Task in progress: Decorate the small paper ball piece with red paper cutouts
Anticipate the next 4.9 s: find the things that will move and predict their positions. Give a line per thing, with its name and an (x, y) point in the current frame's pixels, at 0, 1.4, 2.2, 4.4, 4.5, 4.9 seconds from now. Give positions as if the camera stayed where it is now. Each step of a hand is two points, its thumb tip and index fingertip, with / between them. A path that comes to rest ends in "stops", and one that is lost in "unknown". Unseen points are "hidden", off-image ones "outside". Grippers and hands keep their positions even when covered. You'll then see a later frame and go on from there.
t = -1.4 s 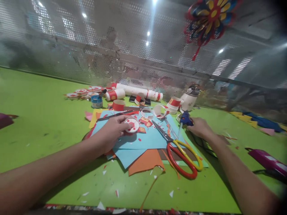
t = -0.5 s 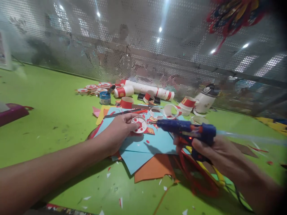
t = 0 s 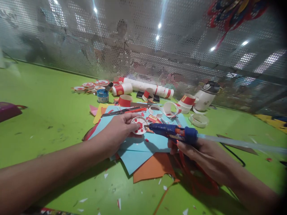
blue hot glue gun: (176, 134) (178, 133) (174, 140) (206, 125) stops
left hand: (146, 125)/(145, 116) (146, 127)/(144, 116) (148, 128)/(146, 122) (139, 124)/(138, 117) stops
right hand: (175, 142)/(171, 151) (175, 140)/(179, 157) (173, 147)/(175, 154) (150, 140)/(148, 143) stops

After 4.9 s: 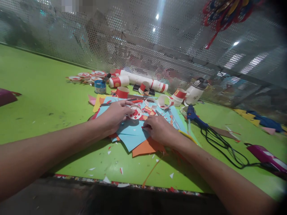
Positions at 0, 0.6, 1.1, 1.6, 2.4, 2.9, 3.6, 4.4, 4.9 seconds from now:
round white paper ball piece with red patches: (135, 112) (137, 115) (141, 121) (139, 123) stops
left hand: (139, 112)/(137, 106) (141, 114)/(139, 110) (145, 119)/(144, 116) (143, 119)/(144, 117) (143, 121)/(143, 119) (141, 121)/(143, 119) (140, 123)/(144, 121) stops
right hand: (146, 127)/(143, 131) (149, 124)/(149, 128) (149, 122)/(150, 124) (149, 122)/(148, 125) (148, 125)/(144, 127) (147, 125)/(143, 128) stops

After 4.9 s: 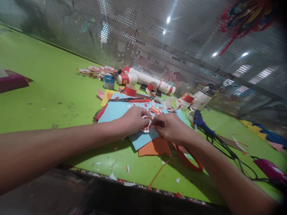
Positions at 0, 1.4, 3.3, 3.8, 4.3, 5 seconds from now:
round white paper ball piece with red patches: (146, 124) (147, 125) (159, 115) (154, 114) (154, 116) (151, 117)
left hand: (148, 123)/(152, 121) (150, 125)/(152, 117) (159, 119)/(172, 106) (155, 114)/(162, 98) (154, 118)/(165, 102) (152, 115)/(158, 100)
right hand: (155, 127)/(151, 130) (155, 126)/(152, 131) (162, 114)/(156, 118) (154, 120)/(153, 125) (154, 125)/(152, 130) (152, 124)/(152, 132)

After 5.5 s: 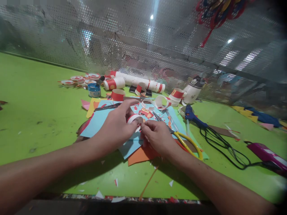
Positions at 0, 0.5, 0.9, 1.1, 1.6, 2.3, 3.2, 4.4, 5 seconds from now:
round white paper ball piece with red patches: (135, 122) (135, 123) (136, 124) (136, 124) (133, 123) (130, 120) (129, 121) hidden hidden
left hand: (138, 120)/(139, 104) (139, 120)/(137, 105) (137, 122)/(138, 106) (136, 123)/(138, 106) (135, 121)/(134, 108) (130, 119)/(131, 107) (129, 121)/(129, 109) (146, 121)/(143, 128) (145, 120)/(144, 128)
right hand: (140, 127)/(142, 137) (140, 127)/(142, 138) (141, 129)/(143, 137) (142, 129)/(142, 137) (140, 126)/(142, 134) (135, 138)/(136, 143) (136, 138)/(139, 145) (146, 124)/(141, 125) (146, 121)/(143, 126)

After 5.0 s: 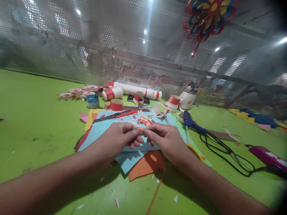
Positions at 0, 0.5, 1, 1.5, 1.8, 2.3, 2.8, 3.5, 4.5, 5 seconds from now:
round white paper ball piece with red patches: hidden hidden hidden hidden hidden hidden (126, 134) (130, 134) (139, 141) (140, 143)
tiny red paper cutout: (142, 131) (142, 135) (143, 135) (143, 135) (144, 135) (144, 134) (145, 134) (144, 135) (142, 136) (143, 139)
left hand: (144, 131)/(143, 139) (142, 135)/(143, 147) (145, 135)/(144, 145) (144, 136)/(143, 145) (144, 138)/(144, 143) (142, 142)/(143, 140) (121, 135)/(126, 119) (133, 140)/(137, 119) (136, 146)/(144, 117) (138, 149)/(144, 120)
right hand: (145, 131)/(143, 137) (143, 136)/(144, 140) (143, 135)/(144, 139) (143, 137)/(145, 140) (143, 136)/(145, 139) (143, 135)/(145, 138) (142, 136)/(145, 138) (142, 136)/(144, 138) (143, 137)/(144, 139) (143, 139)/(144, 143)

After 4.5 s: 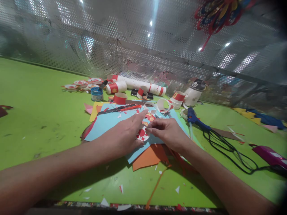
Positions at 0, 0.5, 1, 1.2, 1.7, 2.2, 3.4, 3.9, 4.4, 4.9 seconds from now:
round white paper ball piece with red patches: (143, 134) (144, 136) (143, 136) (144, 136) (143, 136) (142, 133) (145, 129) (141, 124) (139, 125) (142, 134)
left hand: (140, 139)/(149, 111) (141, 141)/(148, 114) (142, 141)/(148, 114) (141, 141)/(148, 114) (143, 141)/(147, 114) (144, 139)/(147, 115) (150, 137)/(150, 122) (146, 131)/(142, 120) (145, 131)/(141, 124) (147, 140)/(143, 130)
right hand: (147, 130)/(148, 133) (147, 132)/(148, 136) (147, 132)/(148, 134) (148, 132)/(147, 135) (148, 131)/(148, 134) (151, 126)/(152, 129) (150, 123)/(146, 127) (162, 116)/(164, 121) (173, 121)/(174, 123) (152, 128)/(149, 132)

